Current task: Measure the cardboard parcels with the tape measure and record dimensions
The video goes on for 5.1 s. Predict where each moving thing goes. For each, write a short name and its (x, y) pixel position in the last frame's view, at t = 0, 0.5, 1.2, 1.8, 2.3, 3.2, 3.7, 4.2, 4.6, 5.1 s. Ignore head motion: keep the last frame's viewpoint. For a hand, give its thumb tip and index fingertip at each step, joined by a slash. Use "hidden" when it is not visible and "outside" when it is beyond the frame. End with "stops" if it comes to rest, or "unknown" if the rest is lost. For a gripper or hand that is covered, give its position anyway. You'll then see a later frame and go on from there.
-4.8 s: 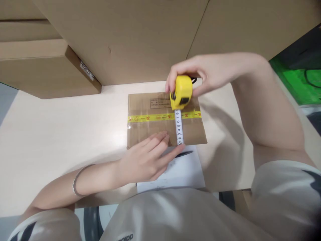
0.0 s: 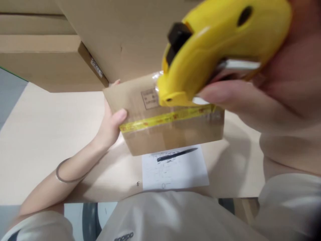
black pen: (177, 155) (177, 155) (177, 155) (185, 155) (215, 170) (202, 167) (200, 174) (202, 173) (203, 173) (205, 174)

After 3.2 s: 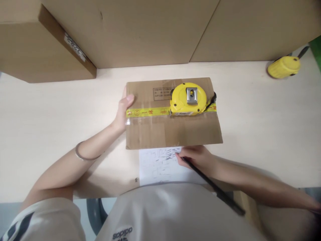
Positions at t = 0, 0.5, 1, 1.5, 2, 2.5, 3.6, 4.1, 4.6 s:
black pen: (211, 183) (206, 190) (206, 182) (208, 181) (210, 181) (213, 180) (203, 183) (182, 156) (172, 158)
right hand: (178, 154)/(186, 163) (179, 154)/(186, 163) (179, 153)/(184, 161) (180, 153)/(185, 161) (179, 153)/(185, 161) (180, 153)/(185, 160) (181, 155)/(185, 164) (210, 152)/(210, 159) (227, 131)/(220, 113)

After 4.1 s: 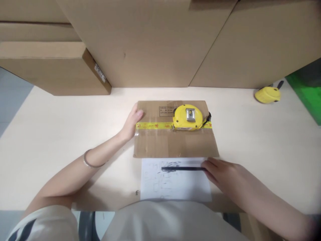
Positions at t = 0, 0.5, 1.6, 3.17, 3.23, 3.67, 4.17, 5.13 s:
yellow tape measure with black strap: (188, 117) (188, 117) (146, 119) (207, 150) (210, 154) (195, 136) (193, 110) (188, 86)
black pen: (184, 169) (176, 165) stops
right hand: (210, 166)/(210, 174) (221, 145)/(216, 130) (142, 129)/(143, 117) (201, 151)/(190, 143) (207, 161)/(199, 157) (198, 143)/(191, 146) (191, 115)/(184, 114) (191, 88)/(177, 84)

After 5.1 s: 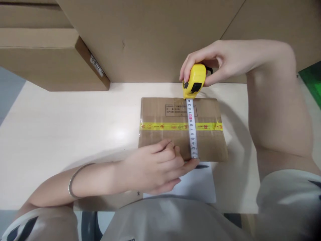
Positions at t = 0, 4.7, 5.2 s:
small cardboard parcel with yellow tape: (182, 129) (181, 133) (184, 140)
yellow tape measure with black strap: (195, 80) hidden (192, 139)
left hand: (180, 181)/(196, 161) (144, 144)/(141, 104) (142, 116)/(154, 113)

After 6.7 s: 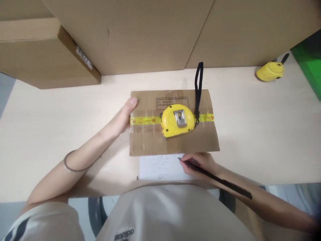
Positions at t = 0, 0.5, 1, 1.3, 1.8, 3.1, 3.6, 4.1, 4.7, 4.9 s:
small cardboard parcel with yellow tape: (173, 123) (174, 128) (174, 129) (175, 129) (175, 130) (165, 136) stops
black pen: (216, 178) (221, 194) (206, 198) (205, 201) (206, 204) (250, 147) (230, 89) (228, 92) (202, 98) (200, 96)
white sheet of paper with notes: (168, 167) (168, 167) (168, 167) (168, 167) (168, 167) (218, 150) (217, 146) stops
left hand: (131, 96)/(151, 97) (133, 105)/(151, 104) (135, 106)/(145, 106) (133, 108)/(144, 106) (133, 107)/(143, 110) (127, 111)/(134, 107) stops
right hand: (183, 160)/(182, 162) (183, 169)/(185, 171) (179, 168)/(184, 176) (177, 167)/(183, 175) (179, 166)/(182, 175) (228, 140)/(237, 134) (190, 106)/(201, 102) (192, 106)/(203, 104) (200, 106)/(211, 112) (201, 102)/(209, 108)

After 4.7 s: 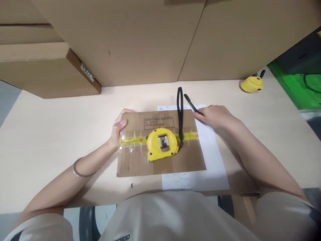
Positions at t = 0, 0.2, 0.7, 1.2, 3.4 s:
yellow tape measure with black strap: (162, 144) (162, 144) (162, 145) (133, 136) hidden
black pen: (194, 107) (192, 105) (184, 112) stops
left hand: (126, 120)/(133, 117) (125, 120)/(132, 116) (114, 128)/(127, 113) unknown
right hand: (192, 114)/(202, 120) (193, 111)/(200, 116) (166, 159)/(161, 122) (129, 151)/(121, 129) unknown

